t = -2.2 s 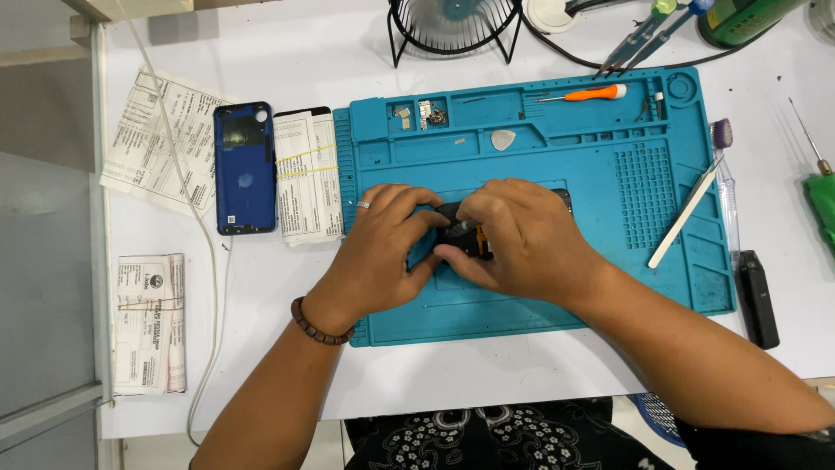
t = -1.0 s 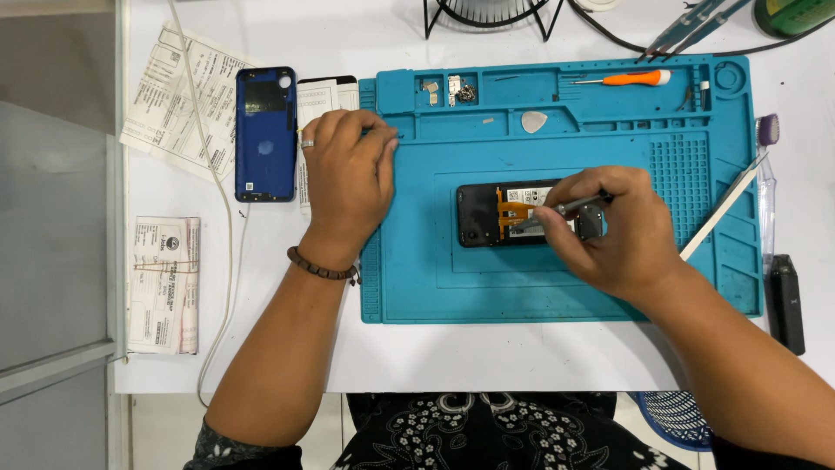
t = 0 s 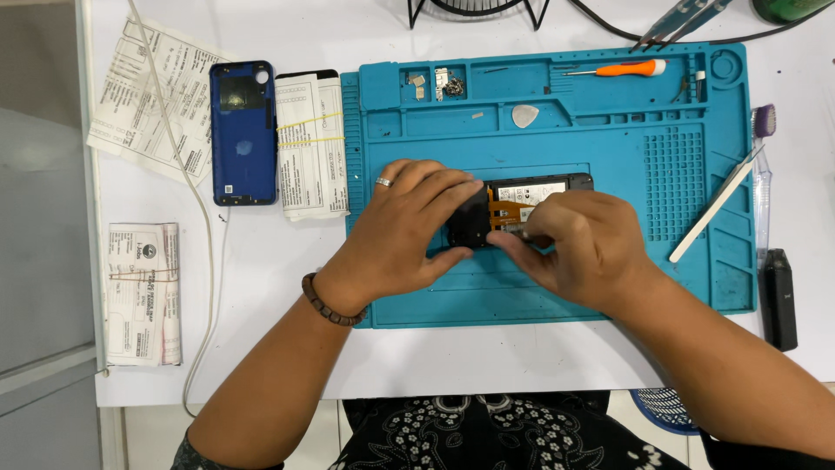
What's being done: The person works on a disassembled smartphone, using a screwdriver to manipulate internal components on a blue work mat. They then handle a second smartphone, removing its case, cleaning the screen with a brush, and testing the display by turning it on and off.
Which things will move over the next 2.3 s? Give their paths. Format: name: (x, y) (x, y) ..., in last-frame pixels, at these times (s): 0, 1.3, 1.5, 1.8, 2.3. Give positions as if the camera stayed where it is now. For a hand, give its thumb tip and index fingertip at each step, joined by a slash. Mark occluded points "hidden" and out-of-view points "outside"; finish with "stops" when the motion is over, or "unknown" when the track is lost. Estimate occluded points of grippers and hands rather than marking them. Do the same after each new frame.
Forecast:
left hand: (471, 258)/(482, 194) (477, 260)/(477, 180) (476, 260)/(477, 181) (475, 260)/(478, 183) (489, 267)/(494, 208)
right hand: (501, 236)/(533, 236) (507, 238)/(541, 228) (525, 246)/(537, 230) (505, 243)/(550, 230) (514, 242)/(542, 222)

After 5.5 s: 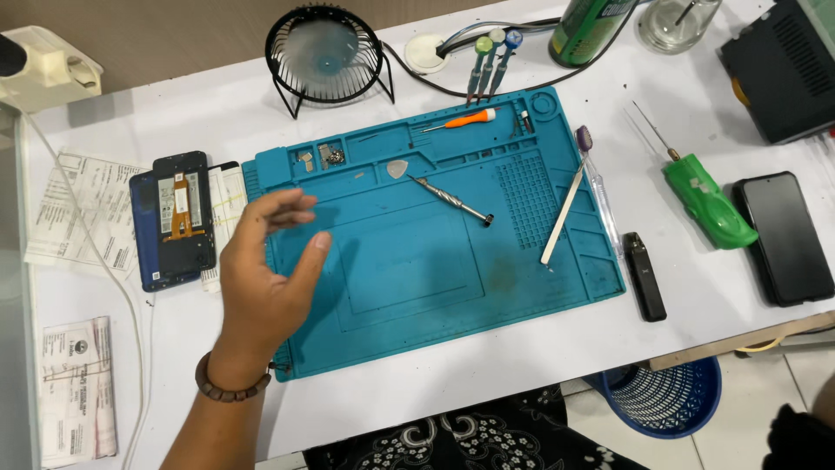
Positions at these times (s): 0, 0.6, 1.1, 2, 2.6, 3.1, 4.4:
silver-blue smartphone: hidden (359, 216) (359, 233) (369, 243) (369, 232) (357, 228) (390, 259)
beige phone case: hidden (358, 216) (359, 233) (369, 243) (369, 232) (357, 228) (384, 254)
left hand: (322, 243)/(302, 203) (319, 233)/(343, 211) (340, 244)/(298, 189) (317, 237)/(317, 199) (310, 234)/(309, 200) (298, 225)/(298, 194) (299, 263)/(316, 215)

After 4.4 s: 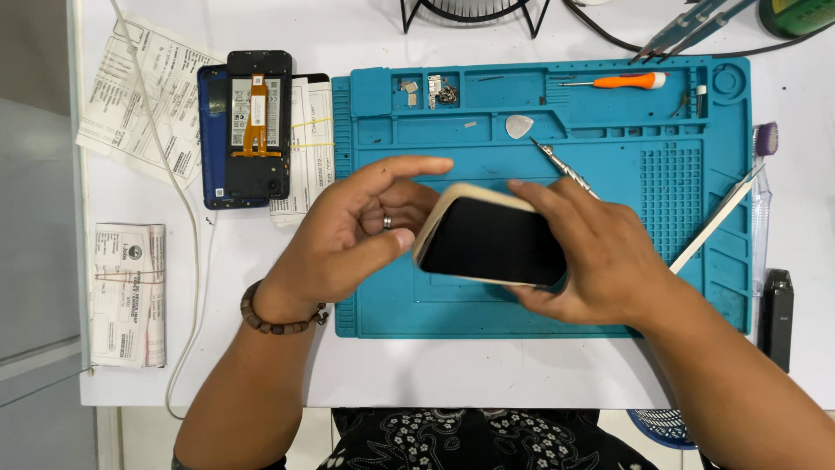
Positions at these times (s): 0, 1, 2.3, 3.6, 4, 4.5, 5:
silver-blue smartphone: (502, 244) (498, 263) (621, 177) (509, 194) (439, 198) (417, 189) (476, 228)
beige phone case: (496, 235) (482, 232) (490, 223) (484, 263) (484, 263) (565, 218) (834, 174)
left hand: (417, 238)/(450, 182) (439, 249)/(480, 231) (438, 200)/(452, 189) (486, 257)/(487, 180) (428, 193)/(435, 140) (357, 209)/(378, 118) (438, 218)/(476, 156)
right hand: (512, 287)/(516, 191) (499, 286)/(502, 211) (697, 199)/(533, 193) (499, 281)/(543, 165) (508, 306)/(520, 186) (563, 283)/(596, 182) (801, 218)/outside

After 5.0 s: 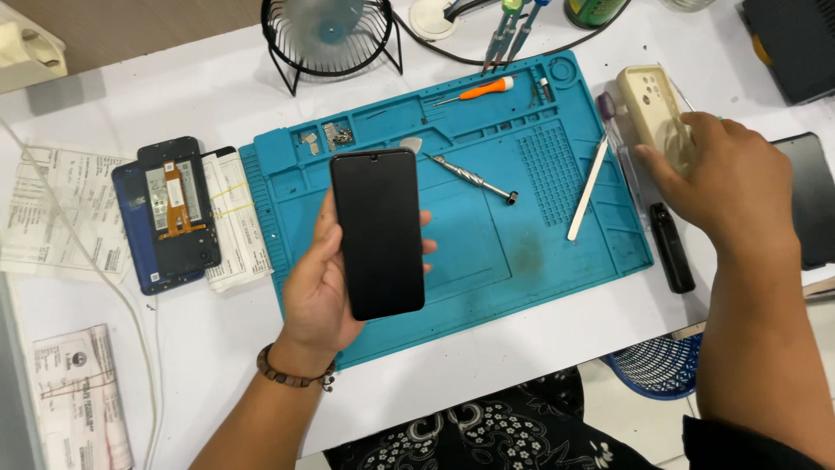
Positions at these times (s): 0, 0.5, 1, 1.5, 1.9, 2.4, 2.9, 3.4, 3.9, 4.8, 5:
silver-blue smartphone: (378, 234) (364, 248) (384, 245) (398, 245) (359, 231) (354, 227) (357, 228) (339, 222) (338, 221) (362, 230) (360, 229)
beige phone case: (659, 120) (645, 131) stops
left hand: (338, 232)/(364, 177) (318, 232)/(400, 220) (333, 232)/(400, 209) (352, 236)/(402, 214) (311, 226)/(370, 201) (302, 226)/(368, 203) (306, 226)/(368, 203) (289, 222)/(363, 194) (287, 222)/(359, 195) (313, 226)/(388, 205) (308, 224)/(386, 206)
right hand: (649, 160)/(692, 132) (640, 154)/(692, 108) (412, 270)/(393, 182) (406, 279)/(386, 199) (402, 351)/(365, 297) (409, 341)/(375, 290) (388, 348)/(354, 301) (408, 325)/(382, 270) (411, 342)/(382, 294) (424, 270)/(411, 197) (425, 264)/(414, 193)

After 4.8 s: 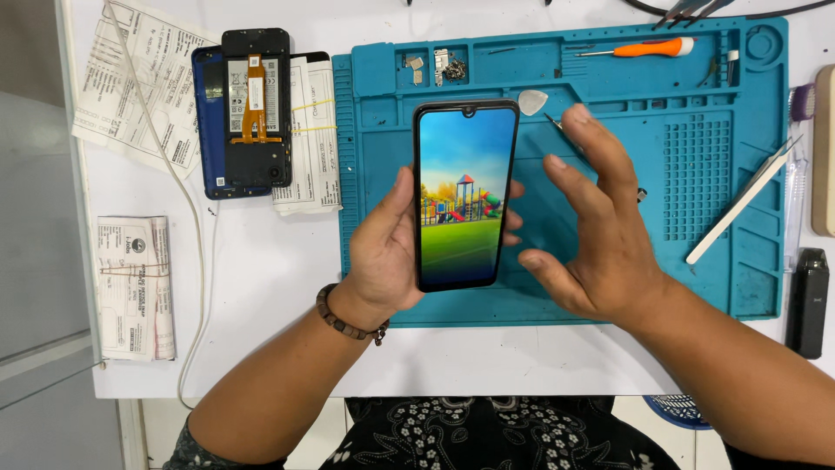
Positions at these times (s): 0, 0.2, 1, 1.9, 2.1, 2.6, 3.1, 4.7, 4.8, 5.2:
silver-blue smartphone: (463, 196) (462, 195) (498, 194) (500, 177) (504, 178) (511, 175) (513, 175) (472, 238) (477, 242) (487, 247)
clear toothbrush with purple bristles: (796, 175) (796, 175) (796, 175) (796, 175) (796, 175) (796, 175) (796, 175) outside outside (601, 200)
left hand: (409, 178)/(499, 173) (404, 175)/(499, 174) (440, 200)/(476, 154) (454, 218)/(429, 119) (463, 232)/(437, 121) (475, 259)/(445, 132) (469, 265)/(455, 139) (407, 211)/(502, 157) (418, 214)/(508, 156) (442, 219)/(520, 170)
right hand: (532, 267)/(547, 176) (532, 259)/(551, 171) (488, 297)/(529, 167) (493, 275)/(538, 156) (493, 270)/(543, 161) (504, 259)/(559, 159) (505, 256)/(566, 157) outside outside (619, 213)/(595, 180)

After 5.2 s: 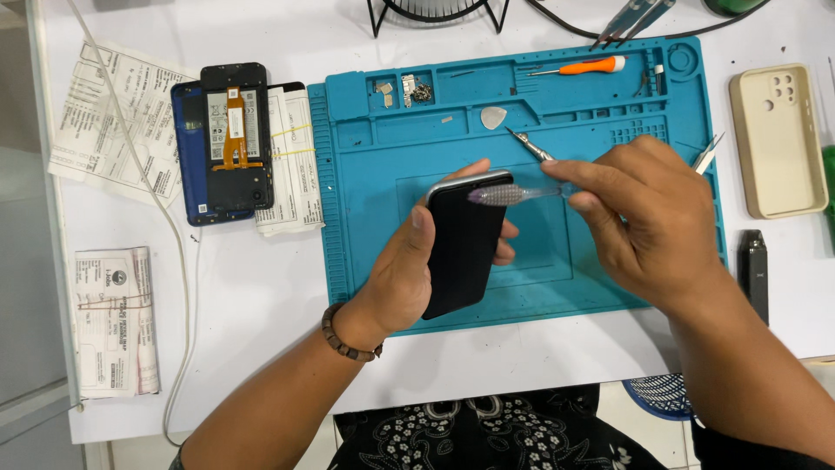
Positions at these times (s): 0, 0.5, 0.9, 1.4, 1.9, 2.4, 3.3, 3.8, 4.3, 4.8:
silver-blue smartphone: (465, 243) (460, 245) (475, 252) (471, 250) (467, 245) (471, 247) (467, 241) (475, 253) (442, 237) (425, 223)
clear toothbrush with purple bristles: (558, 191) (571, 173) (553, 202) (551, 190) (570, 174) (589, 178) (582, 167) (585, 175) (731, 105) (723, 147)
left hand: (422, 217)/(488, 174) (421, 212)/(484, 179) (440, 230)/(499, 192) (435, 220)/(495, 185) (434, 222)/(485, 183) (440, 226)/(491, 191) (432, 215)/(485, 179) (440, 221)/(502, 199) (385, 190)/(460, 153) (369, 183)/(436, 141)
right hand: (576, 203)/(554, 177) (579, 186)/(573, 175) (558, 216)/(548, 201) (558, 203)/(548, 187) (575, 185)/(569, 179) (595, 193)/(584, 183) (585, 177)/(572, 175) (575, 195)/(562, 190) (735, 120)/(740, 110) (718, 153)/(732, 148)

